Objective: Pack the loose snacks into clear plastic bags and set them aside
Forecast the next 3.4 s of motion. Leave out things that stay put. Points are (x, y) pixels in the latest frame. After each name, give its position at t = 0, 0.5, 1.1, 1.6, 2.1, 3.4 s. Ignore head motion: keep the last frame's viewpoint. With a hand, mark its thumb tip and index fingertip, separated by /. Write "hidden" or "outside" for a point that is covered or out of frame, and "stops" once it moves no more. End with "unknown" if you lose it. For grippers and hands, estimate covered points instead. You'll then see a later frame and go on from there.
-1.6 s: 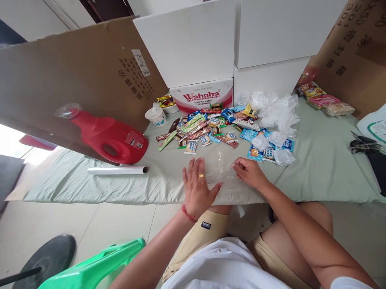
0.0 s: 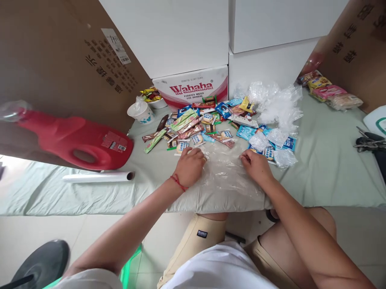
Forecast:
clear plastic film sheet: (224, 173) (232, 176) (218, 178) (211, 180) (203, 180) (214, 177)
left hand: (200, 163)/(207, 164) (200, 164)/(198, 167) (177, 175)/(179, 177) (173, 183)/(176, 185) (161, 179)/(166, 176) unknown
right hand: (242, 156)/(242, 160) (249, 153)/(248, 155) (248, 155)/(250, 146) (195, 175)/(198, 165) (195, 173)/(192, 160) (181, 218)/(175, 202)

